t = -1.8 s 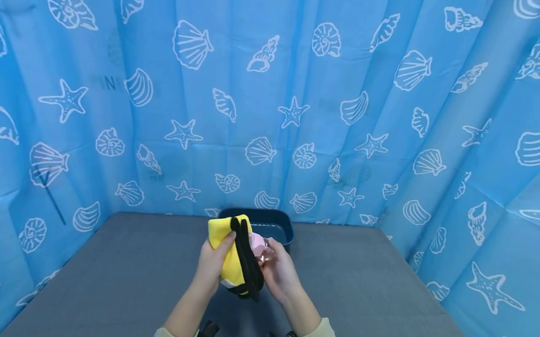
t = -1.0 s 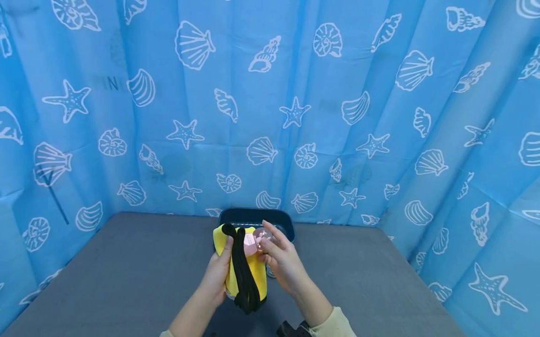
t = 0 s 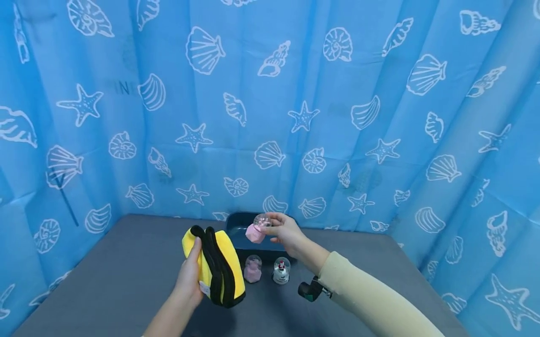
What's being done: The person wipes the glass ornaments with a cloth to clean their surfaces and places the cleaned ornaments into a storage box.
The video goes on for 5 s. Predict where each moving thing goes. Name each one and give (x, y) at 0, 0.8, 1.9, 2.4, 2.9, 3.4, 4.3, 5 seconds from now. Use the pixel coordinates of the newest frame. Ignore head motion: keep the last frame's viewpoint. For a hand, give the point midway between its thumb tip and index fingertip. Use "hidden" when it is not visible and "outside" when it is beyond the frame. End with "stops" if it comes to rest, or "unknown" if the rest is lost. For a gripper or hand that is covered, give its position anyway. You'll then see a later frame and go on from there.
yellow cloth with black trim: (216, 265) (207, 268) stops
snow globe with pink base: (258, 228) (249, 225) (243, 234) stops
left hand: (210, 238) (200, 242) stops
right hand: (267, 221) (255, 220) (248, 230) (254, 226) (267, 222) (280, 227) (289, 251) (285, 268)

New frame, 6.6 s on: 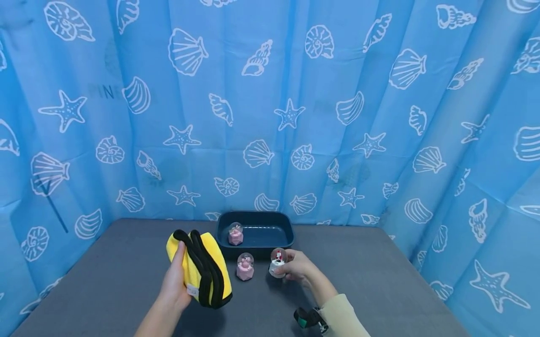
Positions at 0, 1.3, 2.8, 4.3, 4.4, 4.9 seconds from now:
yellow cloth with black trim: (202, 268) (212, 261) (225, 263) (220, 265) (217, 265) (215, 265)
snow globe with white base and red figure: (278, 263) (272, 247) (252, 255) (238, 261) (237, 262) (231, 265)
left hand: (192, 241) (200, 239) (218, 237) (220, 240) (217, 240) (212, 240)
right hand: (280, 265) (273, 250) (257, 249) (238, 254) (236, 256) (242, 257)

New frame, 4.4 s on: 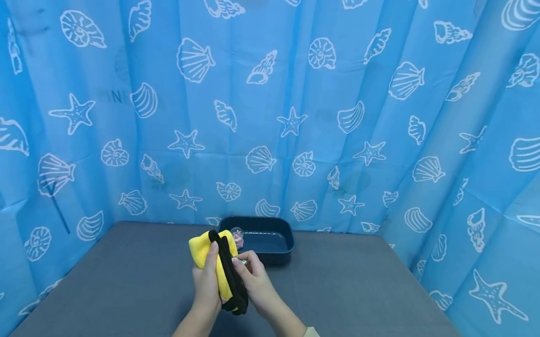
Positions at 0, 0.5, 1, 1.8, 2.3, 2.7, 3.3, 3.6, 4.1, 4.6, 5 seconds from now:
yellow cloth with black trim: (219, 268) (217, 268) (232, 271) (223, 274) (219, 268) (227, 269) (225, 273) (225, 274) (231, 274) stops
left hand: (220, 243) (215, 243) (236, 248) (222, 251) (216, 245) (227, 247) (225, 249) (223, 247) (232, 251) stops
right hand: (239, 259) (244, 260) (246, 255) (240, 267) (242, 257) (246, 256) (243, 262) (244, 264) (250, 260) (255, 255) (251, 255)

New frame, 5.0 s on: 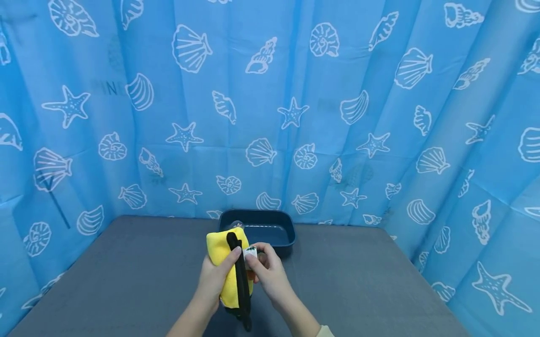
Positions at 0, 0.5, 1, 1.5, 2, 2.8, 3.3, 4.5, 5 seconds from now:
snow globe with white base and red figure: (249, 257) (242, 260) (253, 254) (247, 256) (243, 254) (243, 260) (250, 256) (252, 254) (256, 249)
left hand: (237, 246) (223, 242) (238, 245) (233, 243) (232, 244) (229, 247) (233, 244) (235, 249) (235, 250)
right hand: (252, 251) (251, 255) (258, 253) (250, 254) (248, 251) (253, 252) (262, 246) stops

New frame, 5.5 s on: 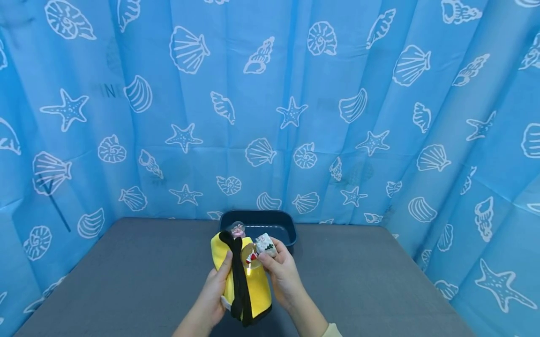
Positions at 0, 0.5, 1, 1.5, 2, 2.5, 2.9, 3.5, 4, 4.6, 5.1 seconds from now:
yellow cloth with black trim: (240, 276) (231, 267) (241, 272) (231, 269) (230, 265) (237, 269) (230, 268) (225, 268) (217, 263) (229, 264) (227, 267)
snow globe with white base and red figure: (258, 251) (262, 262) (259, 264) (256, 266) (252, 267) (249, 267) (246, 266) (240, 263) (234, 261) (251, 265) (246, 270)
left hand: (240, 254) (230, 247) (248, 250) (232, 246) (227, 244) (242, 248) (235, 247) (225, 248) (216, 245) (235, 244) (231, 244)
right hand: (266, 243) (267, 248) (251, 255) (247, 254) (256, 256) (250, 254) (243, 257) (242, 261) (239, 261) (244, 261) (239, 260)

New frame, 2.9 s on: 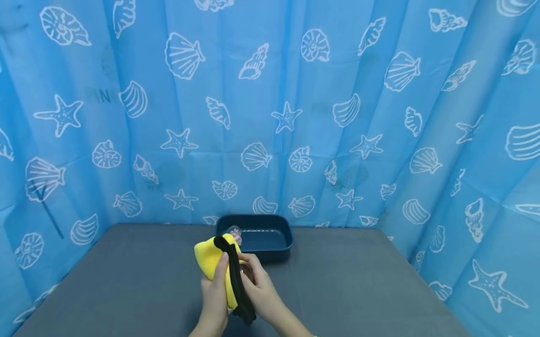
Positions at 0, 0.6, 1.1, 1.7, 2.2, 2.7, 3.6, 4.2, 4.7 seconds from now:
yellow cloth with black trim: (226, 272) (221, 272) (213, 267) (225, 268) (223, 271) (214, 264) (222, 266) (216, 266) (217, 265)
snow globe with white base and red figure: (242, 270) (236, 267) (230, 265) (247, 269) (242, 274) (235, 263) (244, 268) (237, 264) (243, 253)
left hand: (231, 250) (221, 252) (212, 249) (231, 247) (227, 248) (213, 245) (225, 244) (212, 243) unknown
right hand: (239, 261) (238, 265) (234, 265) (240, 265) (235, 264) (238, 260) (237, 259) (235, 260) (244, 251)

